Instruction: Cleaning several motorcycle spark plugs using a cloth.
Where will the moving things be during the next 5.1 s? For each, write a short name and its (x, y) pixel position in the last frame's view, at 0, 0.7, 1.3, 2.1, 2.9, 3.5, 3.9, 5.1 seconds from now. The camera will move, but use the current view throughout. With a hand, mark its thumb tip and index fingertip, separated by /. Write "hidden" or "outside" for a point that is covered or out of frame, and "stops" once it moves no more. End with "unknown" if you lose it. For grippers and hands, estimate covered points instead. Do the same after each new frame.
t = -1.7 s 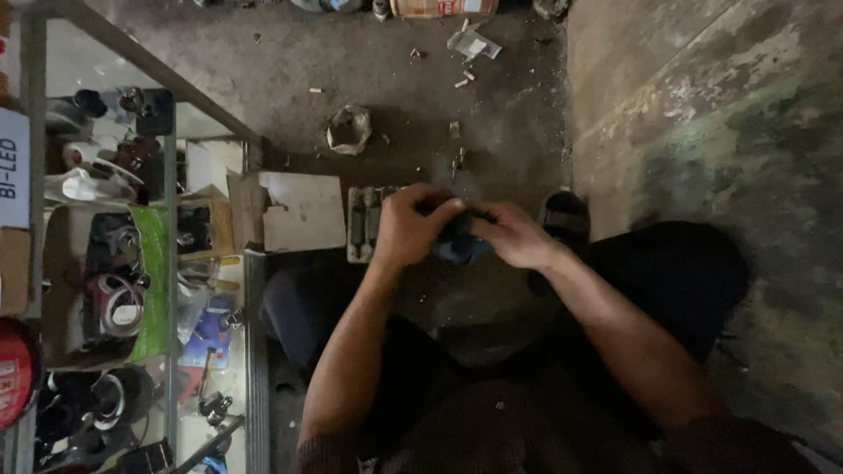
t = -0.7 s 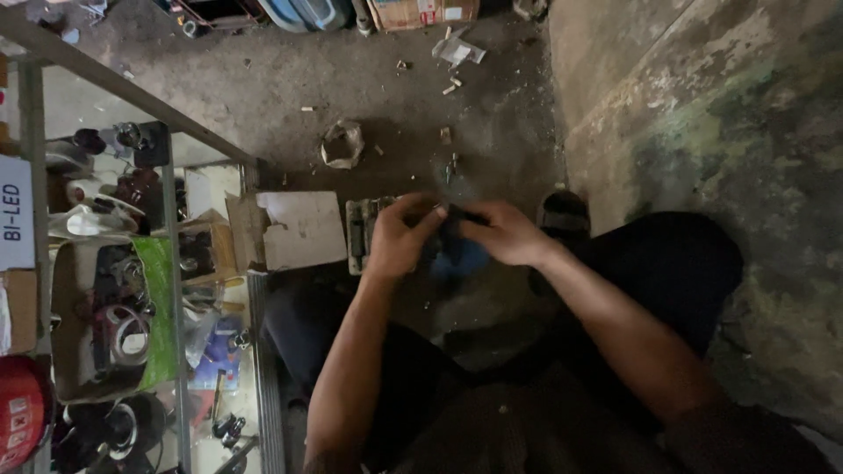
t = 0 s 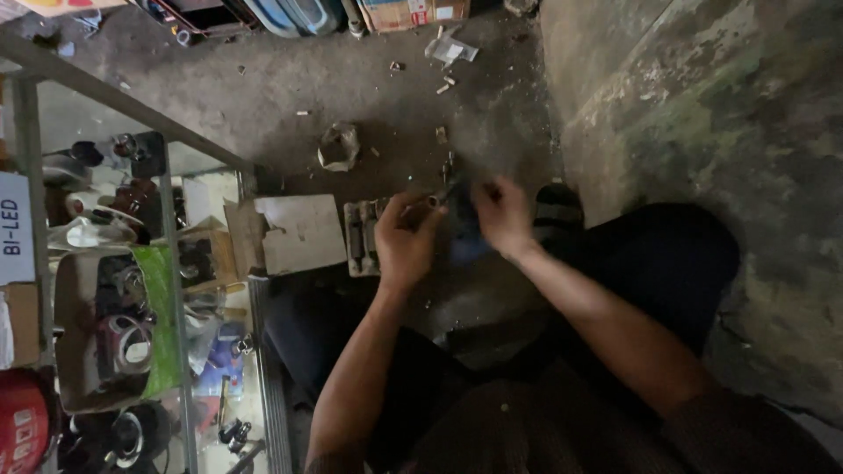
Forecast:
dark blue cloth: (466, 226) (478, 229) (468, 210) (459, 215) (468, 230) (479, 219) (493, 205) (460, 223)
left hand: (437, 211)/(424, 198) (434, 213)/(426, 192) (431, 199)/(426, 198) (420, 201)/(432, 214) (415, 203)/(420, 231) (416, 202)/(423, 231) (418, 205)/(420, 235) (443, 215)/(432, 195)
right hand: (476, 189)/(474, 191) (477, 193)/(479, 193) (461, 198)/(471, 191) (457, 206)/(471, 191) (479, 178)/(466, 175) (483, 186)/(472, 180) (481, 188)/(473, 188) (456, 206)/(446, 203)

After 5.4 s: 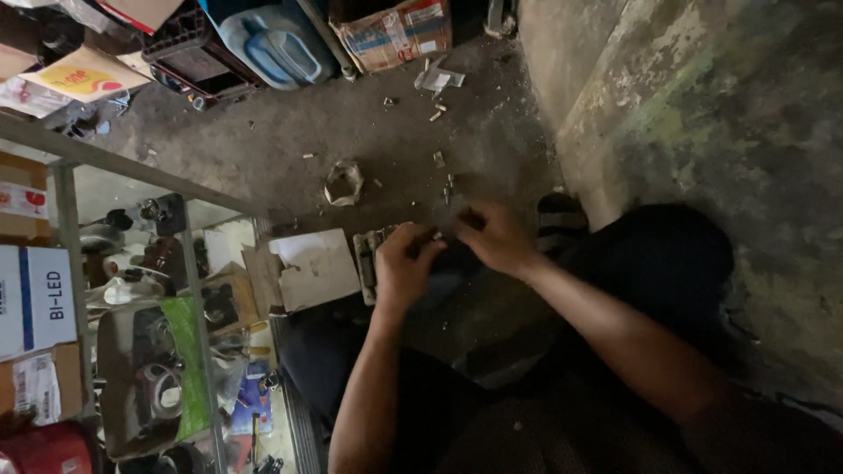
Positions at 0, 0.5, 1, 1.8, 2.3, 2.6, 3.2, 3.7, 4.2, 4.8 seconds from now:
dark blue cloth: (456, 250) (463, 237) (461, 212) (446, 237) (460, 238) (459, 250) (458, 250) (467, 232) (467, 221) (455, 249)
slim metal spark plug: (437, 237) (437, 238) (435, 242) (420, 230) (424, 236) (426, 240) (431, 247) (430, 244) (427, 224) (437, 239)
left hand: (441, 243)/(429, 227) (439, 245)/(421, 234) (427, 244)/(415, 234) (416, 226)/(409, 227) (434, 232)/(428, 219) (435, 230)/(428, 231) (415, 226)/(424, 248) (420, 226)/(433, 253) (428, 232)/(441, 241) (432, 239)/(429, 227)
right hand: (457, 221)/(451, 226) (459, 223)/(452, 216) (470, 201)/(461, 198) (435, 248)/(435, 225) (455, 245)/(450, 222) (456, 247)/(453, 229) (463, 239)/(461, 230) (482, 213)/(471, 198) (484, 208)/(467, 196) (462, 246)/(457, 223)

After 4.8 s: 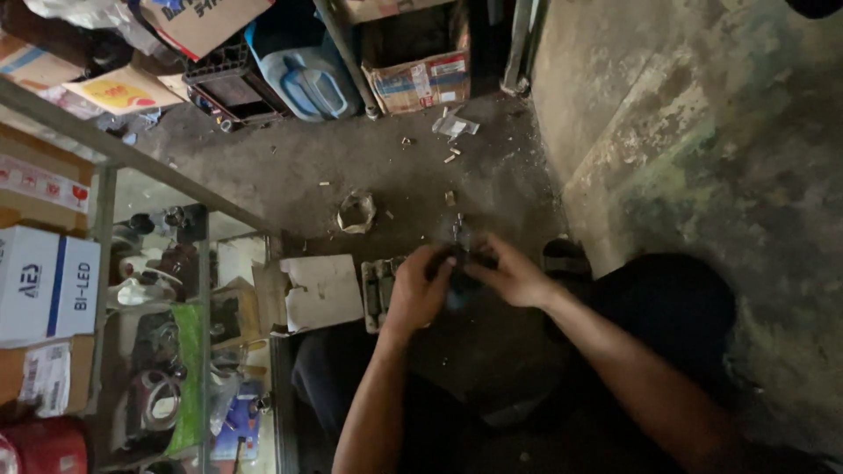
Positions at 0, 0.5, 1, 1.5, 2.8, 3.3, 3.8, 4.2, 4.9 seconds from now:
dark blue cloth: (464, 274) (465, 292) (466, 288) (499, 284) (463, 293) (466, 290) (488, 288) (486, 290) (484, 271)
left hand: (447, 260)/(443, 248) (451, 278)/(444, 262) (454, 265)/(439, 261) (480, 248)/(472, 259) (446, 276)/(441, 258) (449, 280)/(441, 262) (465, 271)/(451, 269) (460, 260)/(447, 278) (460, 261)/(453, 269)
right hand: (471, 271)/(468, 249) (476, 273)/(465, 251) (473, 279)/(473, 253) (500, 282)/(503, 254) (469, 280)/(458, 276) (473, 281)/(464, 280) (482, 282)/(485, 281) (485, 284)/(488, 280) (488, 277)/(487, 265)

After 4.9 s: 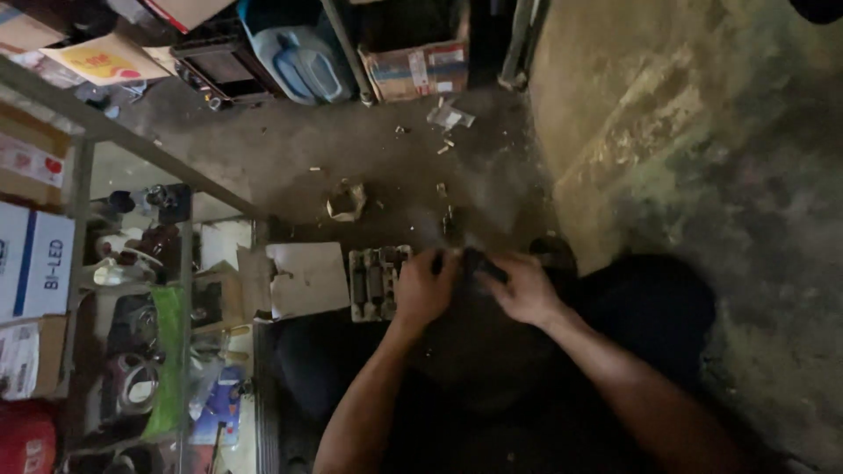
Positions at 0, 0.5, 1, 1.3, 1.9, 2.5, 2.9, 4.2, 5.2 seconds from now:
dark blue cloth: (479, 269) (494, 256) (497, 261) (484, 269) (473, 288) (477, 277) (484, 270) (481, 287) (469, 288)
slim metal spark plug: (456, 253) (455, 248) (470, 250) (476, 251) (463, 260) (454, 258) (454, 256) (463, 273) hidden
left hand: (456, 258)/(448, 265) (437, 244)/(446, 256) (473, 269)/(469, 263) (470, 273)/(462, 262) (454, 263)/(453, 250) (438, 253)/(435, 254) (438, 256)/(438, 255) (441, 260)/(441, 260) (449, 269)/(438, 269)
right hand: (483, 275)/(483, 263) (505, 256)/(496, 248) (525, 239)/(510, 241) (491, 261)/(480, 259) (478, 271)/(471, 269) (484, 269)/(477, 259) (489, 262)/(485, 256) (497, 260)/(477, 261) (466, 290)/(466, 269)

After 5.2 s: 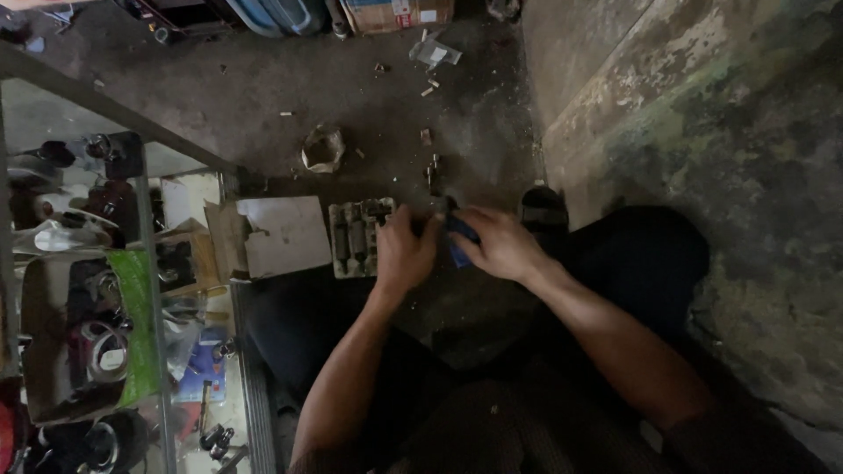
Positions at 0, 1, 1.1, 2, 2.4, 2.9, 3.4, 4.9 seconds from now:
dark blue cloth: (458, 237) (468, 228) (468, 221) (480, 197) (478, 207) (476, 210) (474, 217) (491, 180)
slim metal spark plug: hidden hidden hidden (450, 209) (446, 211) (439, 207) (440, 212) (455, 177)
left hand: (437, 217)/(424, 216) (452, 207)/(442, 217) (453, 208)/(444, 215) (442, 221)/(441, 200) (442, 223)/(434, 204) (427, 213)/(422, 197) (438, 222)/(429, 206) (449, 198)/(444, 191)
right hand: (455, 238)/(455, 216) (473, 205)/(471, 198) (479, 198)/(473, 193) (490, 189)/(485, 175) (477, 198)/(477, 184) (470, 214)/(471, 193) (479, 212)/(479, 199) (519, 153)/(489, 148)

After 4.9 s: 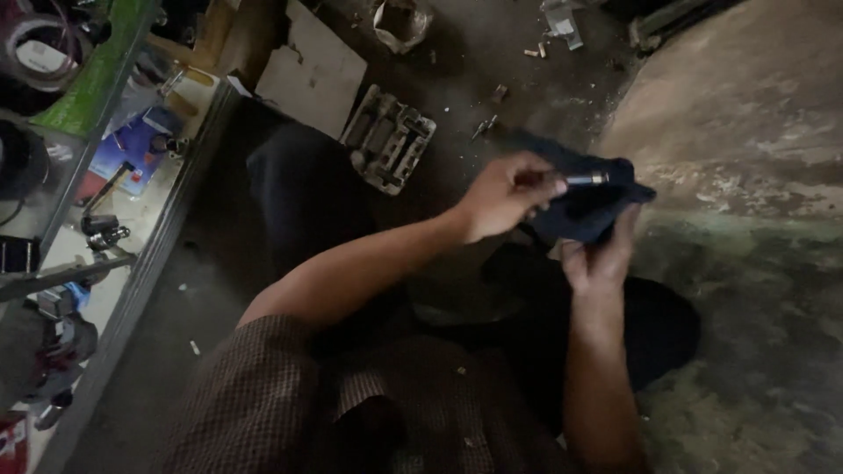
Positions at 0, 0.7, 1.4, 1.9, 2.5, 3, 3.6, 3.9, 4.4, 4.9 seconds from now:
dark blue cloth: (589, 204) (630, 203) (579, 198) (557, 209) (523, 219) (516, 230) (520, 210) (525, 219) (567, 191) (523, 231)
slim metal spark plug: (581, 179) (564, 162) (569, 209) (535, 204) hidden hidden hidden (520, 166) (541, 191) (529, 198)
left hand: (562, 191)/(554, 182) (560, 176)/(547, 170) (554, 199)/(554, 192) (542, 178)/(542, 178) (545, 184)/(524, 180) (545, 192)/(527, 178) (536, 159)/(523, 167) (527, 170)/(528, 170) (538, 190)/(537, 180) (535, 196)/(542, 176)
right hand: (638, 204)/(611, 177) (669, 218)/(670, 171) (624, 203)/(597, 168) (617, 213)/(582, 180) (574, 214)/(568, 200) (540, 209)/(529, 208) (532, 210)/(542, 192) (536, 211)/(543, 198) (578, 204)/(581, 194) (543, 214)/(540, 193)

